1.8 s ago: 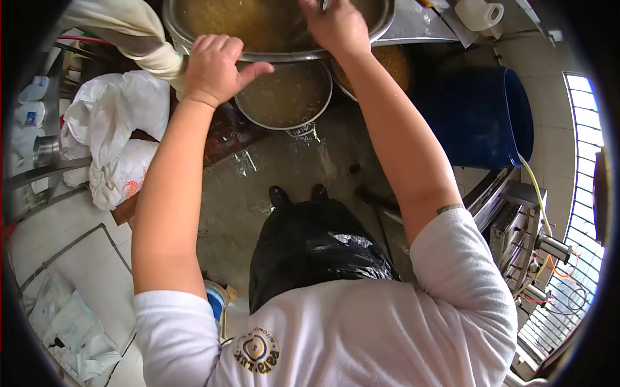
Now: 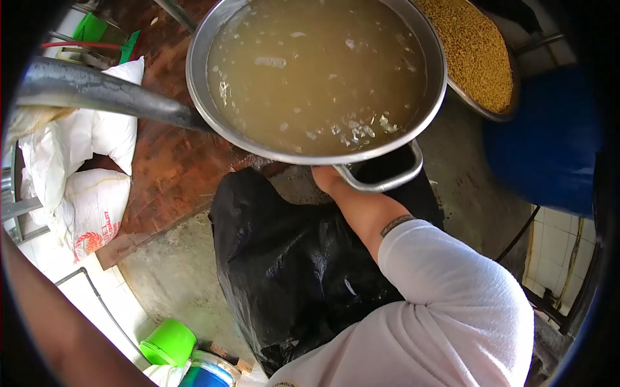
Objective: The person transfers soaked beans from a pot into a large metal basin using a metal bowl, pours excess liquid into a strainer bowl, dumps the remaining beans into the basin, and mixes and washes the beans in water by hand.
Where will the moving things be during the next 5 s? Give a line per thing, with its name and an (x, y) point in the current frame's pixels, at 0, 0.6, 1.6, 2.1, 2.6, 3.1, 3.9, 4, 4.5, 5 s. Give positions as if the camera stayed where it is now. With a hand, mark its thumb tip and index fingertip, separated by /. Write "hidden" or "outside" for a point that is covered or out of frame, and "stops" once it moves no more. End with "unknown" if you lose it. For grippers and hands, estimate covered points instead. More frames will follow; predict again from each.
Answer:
large metal pot with handles: (316, 70) (316, 70) (320, 55) stops

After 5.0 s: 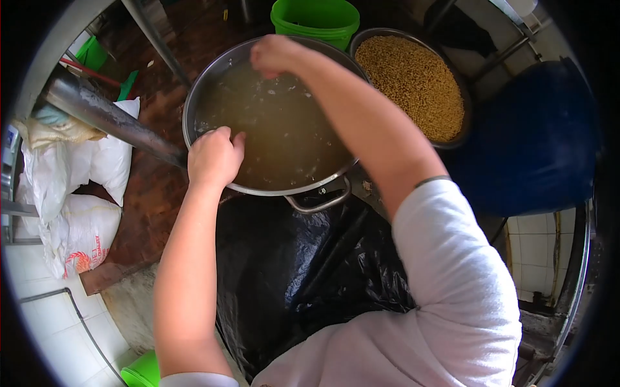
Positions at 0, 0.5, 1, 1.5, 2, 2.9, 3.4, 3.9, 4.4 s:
wide metal bowl of yellow beans: (411, 87) (411, 87) (411, 87) (416, 86) (410, 76) (416, 55) stops
right hand: (262, 75)/(267, 74) (345, 103)/(341, 98) (391, 90)/(383, 80) (406, 124)/(416, 119) (401, 100)/(405, 105) (310, 101)/(313, 98) (203, 112)/(209, 108) (198, 101)/(205, 98) (480, 35)/(482, 36)

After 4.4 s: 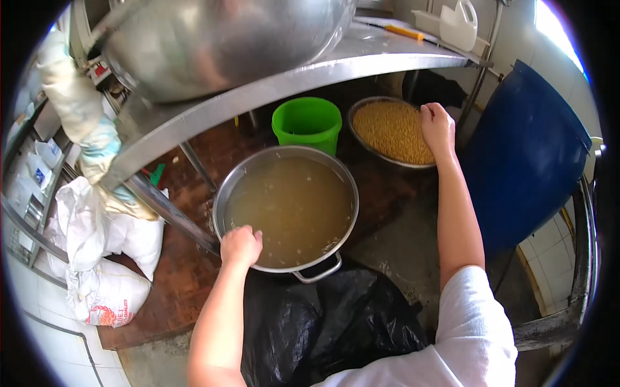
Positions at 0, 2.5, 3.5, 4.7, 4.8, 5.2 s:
left hand: (259, 233)/(250, 238) (259, 231)/(250, 235) (257, 232)/(249, 236) (256, 231)/(249, 236) (255, 230)/(249, 236) (246, 228)/(245, 229)

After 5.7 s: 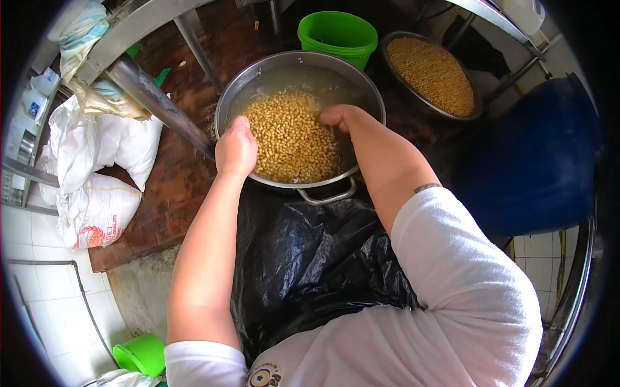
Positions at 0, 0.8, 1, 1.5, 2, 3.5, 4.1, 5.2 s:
large metal pot with handles: (300, 121) (299, 121) (298, 124) (268, 140) (202, 129) stops
metal strainer bowl: (288, 135) (291, 107) (300, 101) (299, 96) (310, 106) (136, 8) outside (192, 94)
left hand: (247, 125)/(245, 125) (243, 121)/(242, 121) (235, 122)/(235, 121) (211, 133)/(210, 133) (131, 281)/(129, 285) (98, 56)/(97, 51) (102, 54)/(104, 49) (104, 55)/(107, 51)
right hand: (322, 126)/(319, 126) (323, 113)/(318, 112) (332, 117)/(326, 113) (330, 123)/(327, 117) (338, 128)/(339, 124) outside outside (203, 92)/(218, 91)

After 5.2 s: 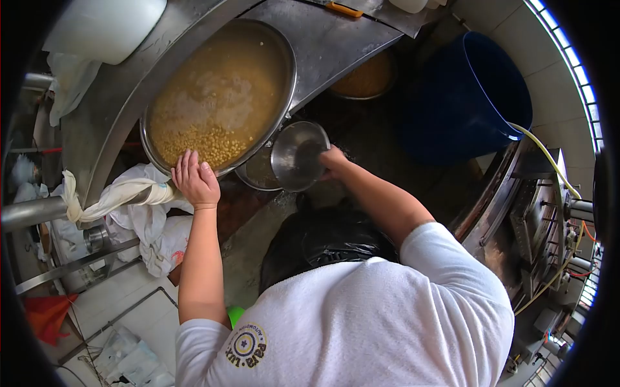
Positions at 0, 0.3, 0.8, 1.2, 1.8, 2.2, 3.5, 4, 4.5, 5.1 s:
large metal pot with handles: (260, 167) (260, 167) (260, 167) (260, 167) (297, 135) (296, 139) (291, 146) (286, 150) (294, 147) (303, 141)
metal strainer bowl: (299, 156) (276, 154) (316, 153) (335, 148) (373, 172) (374, 171) (357, 154) (357, 159) (358, 151) (357, 143)
left hand: (205, 163)/(196, 151) (204, 163)/(196, 150) (205, 163)/(197, 149) (287, 193)/(265, 180) (284, 179)/(291, 181) (284, 182)/(284, 185) (254, 171)/(248, 178) (241, 158)/(238, 165) (245, 154)/(241, 161) (252, 139)/(245, 145)
right hand: (317, 159)/(320, 149) (296, 153)/(303, 140) (334, 161)/(335, 150) (352, 164)/(354, 156) (385, 188)/(387, 183) (389, 186)/(391, 180) (369, 168)/(372, 165) (369, 171)/(372, 168) (369, 164)/(371, 160) (368, 156)/(370, 152)

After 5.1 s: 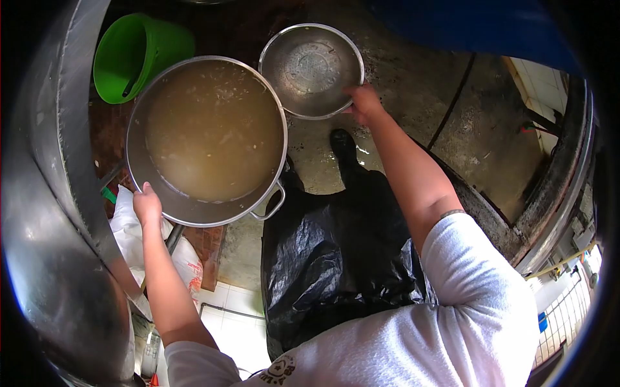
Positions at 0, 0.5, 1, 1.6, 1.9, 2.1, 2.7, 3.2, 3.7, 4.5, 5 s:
large metal pot with handles: (206, 141) (208, 138) (211, 133) (212, 131) (212, 131) (213, 130) (216, 130) (218, 129) (220, 128) (224, 127) (228, 124)
metal strainer bowl: (311, 72) (313, 69) (318, 72) (321, 74) (322, 73) (322, 74) (324, 76) (328, 78) (330, 80) (334, 79) (336, 78)
left hand: (145, 182)/(147, 190) (143, 177)/(141, 185) (140, 168)/(137, 178) (141, 165)/(137, 174) (141, 165)/(138, 172) (141, 165)/(138, 173) (144, 164)/(139, 172) (146, 163)/(142, 172) (148, 162)/(143, 170) (151, 160)/(146, 170) (155, 156)/(150, 167)
right hand: (344, 89)/(343, 77) (345, 88)/(344, 77) (347, 90)/(346, 81) (349, 92)/(347, 83) (350, 92)/(347, 84) (349, 93)/(348, 82) (352, 95)/(350, 84) (353, 98)/(351, 89) (355, 100)/(353, 92) (358, 100)/(355, 92) (360, 99)/(358, 92)

